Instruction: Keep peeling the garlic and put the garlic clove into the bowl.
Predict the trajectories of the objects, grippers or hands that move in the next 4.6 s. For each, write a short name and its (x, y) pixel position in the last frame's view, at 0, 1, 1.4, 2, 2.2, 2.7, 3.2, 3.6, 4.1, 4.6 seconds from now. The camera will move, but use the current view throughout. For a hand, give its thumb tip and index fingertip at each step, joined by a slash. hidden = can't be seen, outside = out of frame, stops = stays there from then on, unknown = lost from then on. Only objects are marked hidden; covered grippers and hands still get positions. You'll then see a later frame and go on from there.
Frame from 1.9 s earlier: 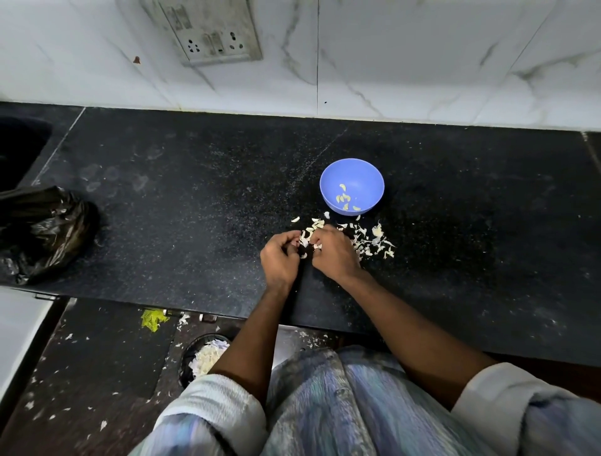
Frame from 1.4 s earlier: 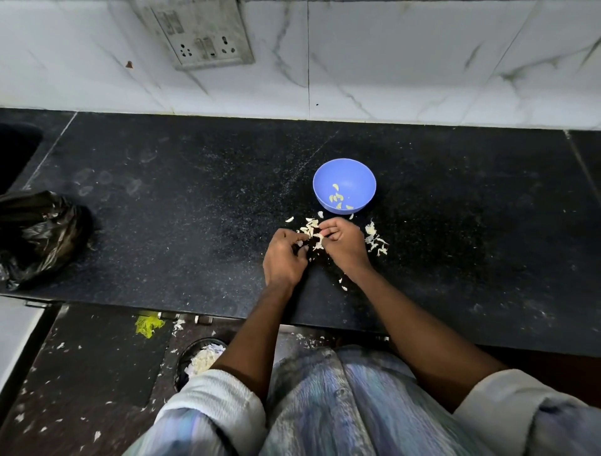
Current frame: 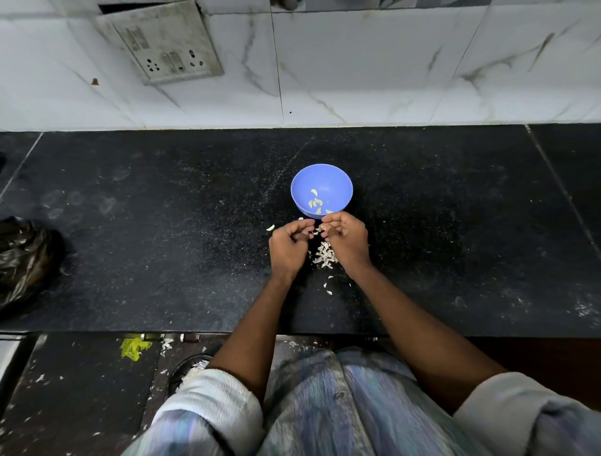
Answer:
left hand: (303, 237)/(312, 226) (314, 228)/(314, 227) (314, 233)/(317, 230) (321, 236)/(323, 237) (323, 235)/(328, 238) (319, 227)/(320, 232) (318, 225)/(321, 237) (313, 233)/(319, 228) (315, 233)/(320, 229) (319, 233)/(323, 230)

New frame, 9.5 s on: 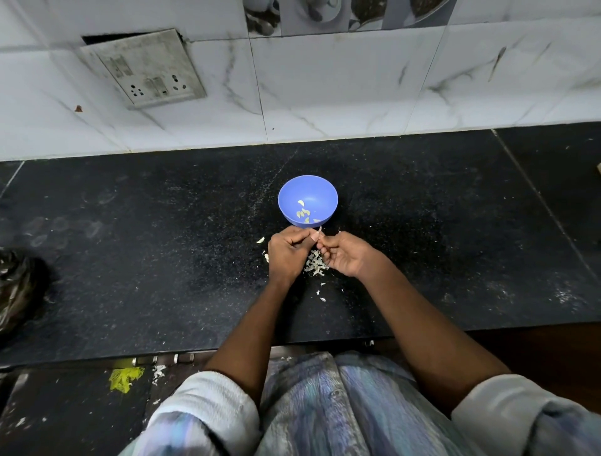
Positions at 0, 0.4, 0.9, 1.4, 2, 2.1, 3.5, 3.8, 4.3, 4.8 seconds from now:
garlic clove: (315, 234) (314, 228) (312, 230) (316, 234) (314, 238) (313, 238) (311, 241) (316, 238) (322, 221) (308, 222)
left hand: (314, 236)/(317, 232) (312, 232)/(313, 230) (309, 231)/(309, 233) (312, 239)/(317, 239) (311, 242)/(314, 244) (309, 241)/(310, 244) (307, 245)/(307, 239) (303, 243)/(305, 242) (320, 245)/(318, 250) (296, 251)/(304, 242)
right hand: (318, 241)/(317, 241) (317, 231)/(319, 234) (316, 234)/(318, 239) (319, 240)/(320, 239) (319, 241)/(320, 245) (317, 239)/(321, 243) (315, 248)/(315, 241) (323, 242)/(318, 239) (325, 224)/(323, 221) (311, 224)/(313, 226)

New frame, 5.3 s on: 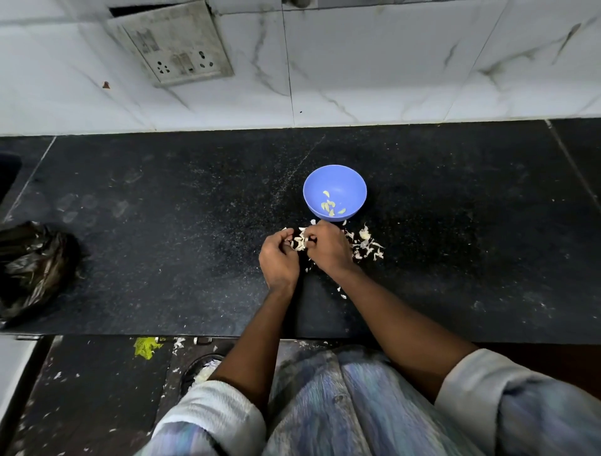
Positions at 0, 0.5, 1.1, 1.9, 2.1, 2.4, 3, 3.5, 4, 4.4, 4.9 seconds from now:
garlic clove: hidden hidden hidden hidden hidden hidden hidden hidden (310, 242) (330, 241) (330, 239)
left hand: (284, 246)/(291, 232) (296, 242)/(301, 232) (294, 249)/(297, 246) (273, 244)/(277, 239) (275, 244)/(279, 238) (275, 249)/(281, 241) (280, 253)/(289, 242) (277, 240)/(283, 230) (304, 243)/(303, 246) (323, 244)/(325, 241) (324, 242)/(325, 238)
right hand: (310, 242)/(304, 236) (321, 236)/(315, 235) (330, 245)/(321, 241) (313, 248)/(299, 241) (306, 248)/(297, 242) (305, 249)/(302, 249) (309, 248)/(303, 246) (291, 233)/(286, 230) (319, 248)/(310, 249) (333, 244)/(329, 240) (331, 244)/(330, 238)

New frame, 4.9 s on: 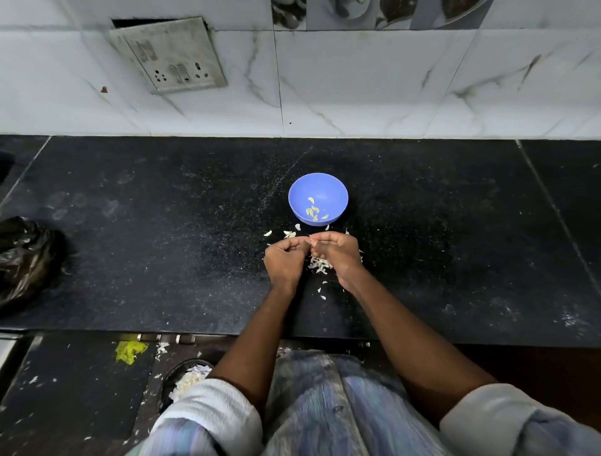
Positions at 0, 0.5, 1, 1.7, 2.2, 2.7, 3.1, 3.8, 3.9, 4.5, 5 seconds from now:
garlic clove: (312, 242) (312, 240) (319, 238) (318, 237) (320, 236) (317, 238) (316, 238) (320, 241) (320, 242) (320, 238) (324, 239)
left hand: (306, 244)/(307, 241) (307, 245)/(311, 246) (316, 241)/(319, 245) (313, 240)/(317, 241) (315, 240)/(317, 238) (311, 243)/(318, 239) (311, 243)/(313, 238) (319, 242)/(319, 242) (318, 243)/(319, 243) (317, 242)/(318, 250) (326, 243)/(323, 241)
right hand: (312, 246)/(311, 241) (314, 242)/(312, 238) (322, 240)/(319, 238) (319, 240)/(318, 236) (321, 237)/(318, 234) (323, 243)/(319, 240) (322, 241)/(317, 239) (323, 243)/(320, 243) (324, 243)/(321, 243) stops

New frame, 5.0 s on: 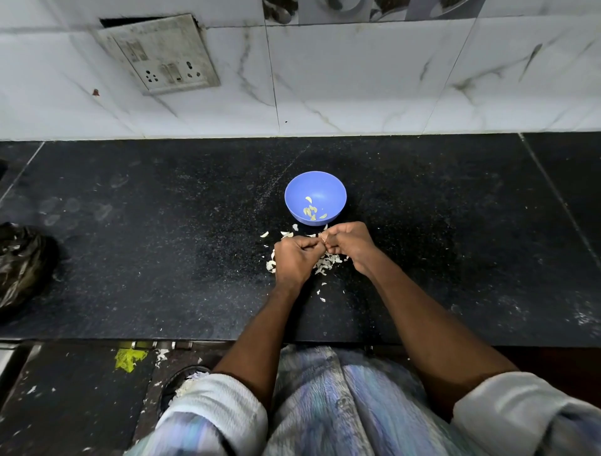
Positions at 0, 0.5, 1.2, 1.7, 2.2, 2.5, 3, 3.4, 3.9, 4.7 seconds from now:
left hand: (324, 242)/(321, 241) (318, 243)/(317, 253) (311, 237)/(312, 245) (314, 237)/(317, 236) (315, 234)/(318, 234) (315, 234)/(319, 235) (319, 234)/(322, 237) (318, 235)/(321, 244) (314, 235)/(318, 236) (320, 237)/(319, 237)
right hand: (327, 243)/(323, 242) (327, 246)/(321, 242) (329, 236)/(323, 234) (326, 239)/(321, 236) (323, 236)/(322, 233) (323, 235)/(321, 231) (322, 235)/(320, 230) (322, 238)/(320, 233) (321, 237)/(317, 231) (326, 239)/(324, 236)

